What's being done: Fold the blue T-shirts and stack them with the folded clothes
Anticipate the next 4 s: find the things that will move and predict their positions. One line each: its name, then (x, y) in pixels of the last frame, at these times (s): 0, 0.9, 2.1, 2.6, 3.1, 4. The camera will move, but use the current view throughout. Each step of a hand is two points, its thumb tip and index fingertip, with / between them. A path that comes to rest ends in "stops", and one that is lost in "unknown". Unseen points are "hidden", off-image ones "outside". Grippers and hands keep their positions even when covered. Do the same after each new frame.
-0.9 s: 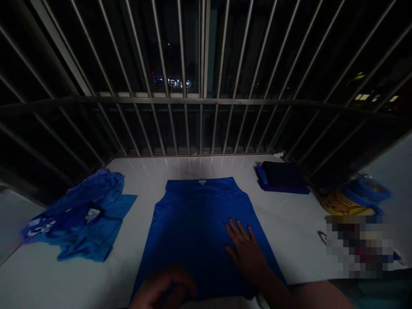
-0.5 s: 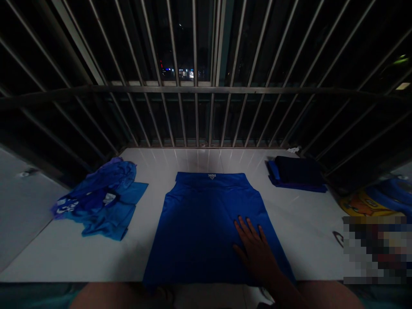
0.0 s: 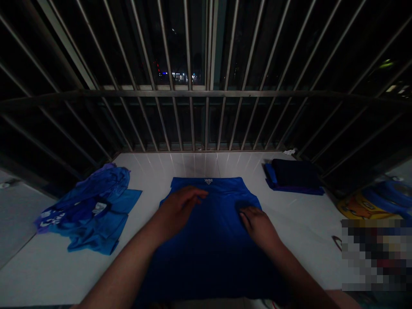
royal blue shirt with white print: (209, 236) (210, 229) (212, 240) (212, 238) (212, 239) (209, 249)
left hand: (194, 200)/(204, 197) (178, 179)/(178, 179) (174, 207)/(181, 198) (179, 200)/(174, 187) (176, 200)/(175, 196) (155, 232)/(166, 227)
right hand: (241, 215)/(237, 211) (237, 180)/(235, 178) (250, 208)/(241, 196) (240, 196)/(244, 186) (245, 202)/(242, 193) (265, 231)/(252, 226)

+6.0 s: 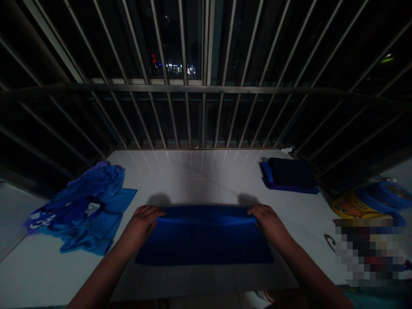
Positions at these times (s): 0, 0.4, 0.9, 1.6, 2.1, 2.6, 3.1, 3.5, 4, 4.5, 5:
royal blue shirt with white print: (206, 234) (206, 237) (205, 235) (207, 222) (212, 245) (211, 273) (207, 216) (208, 231) (208, 246) (213, 215) (213, 225)
left hand: (158, 218)/(166, 215) (154, 244)/(166, 228) (171, 221)/(173, 205) (167, 217)/(167, 215) (151, 237)/(152, 233) (135, 272)/(141, 262) (170, 203)/(167, 202) (148, 243)/(156, 238) (162, 240)/(167, 227) (153, 229)/(164, 224) (159, 237)/(164, 227)
right hand: (257, 221)/(246, 215) (257, 246)/(244, 229) (236, 222)/(238, 205) (249, 219)/(250, 217) (274, 232)/(278, 229) (284, 255)/(282, 248) (247, 206)/(245, 203) (264, 240)/(257, 234) (254, 236)/(248, 224) (273, 228)/(264, 222) (264, 234)/(259, 224)

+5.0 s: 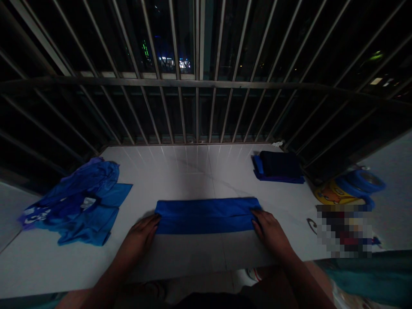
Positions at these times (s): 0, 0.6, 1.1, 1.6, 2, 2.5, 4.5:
left hand: (155, 228)/(160, 219) (151, 221)/(153, 219) (173, 214)/(186, 216) unknown
right hand: (254, 221)/(250, 212) (262, 208)/(263, 212) (233, 191)/(233, 186) (177, 231)/(174, 225) (213, 225)/(209, 212) (207, 227)/(206, 209) unknown

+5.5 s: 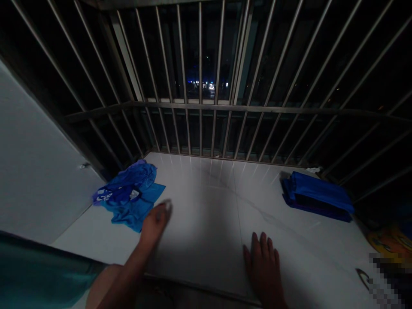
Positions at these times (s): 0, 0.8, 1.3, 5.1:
light blue T-shirt with green logo: (136, 209) (193, 223) (198, 226) (283, 304)
bunch of crumpled blue and purple shirts: (124, 186) (124, 186) (141, 199) (123, 205)
left hand: (167, 212)/(168, 207) (210, 244)/(216, 249) (169, 206)/(169, 195) unknown
right hand: (246, 248)/(254, 235) (213, 262)/(212, 239) (229, 256)/(218, 247) outside

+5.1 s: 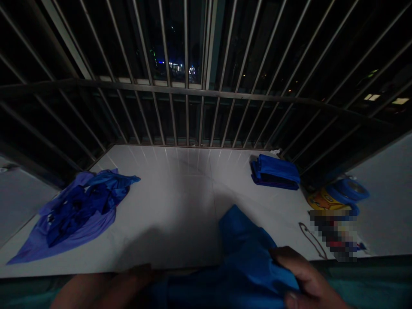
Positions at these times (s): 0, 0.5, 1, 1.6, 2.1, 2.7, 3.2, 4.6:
light blue T-shirt with green logo: (245, 266) (221, 247) (197, 227) (201, 218) (200, 219) (200, 221) stops

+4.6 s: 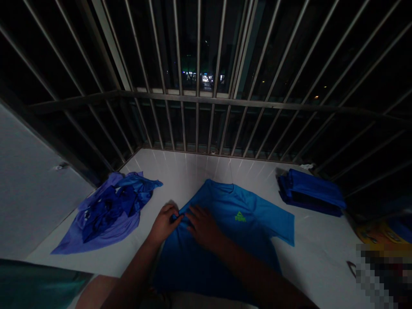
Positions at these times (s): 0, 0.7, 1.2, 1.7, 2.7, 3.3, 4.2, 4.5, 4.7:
left hand: (182, 214)/(178, 216) (216, 185)/(220, 192) (239, 180)/(239, 190) unknown
right hand: (188, 223)/(187, 209) (277, 214)/(286, 216) (257, 233)/(250, 229) (244, 263)/(236, 254) (232, 186)/(236, 185) (241, 210)/(237, 210) (238, 200)/(239, 195) (236, 203)/(234, 197) (236, 193)/(234, 189)

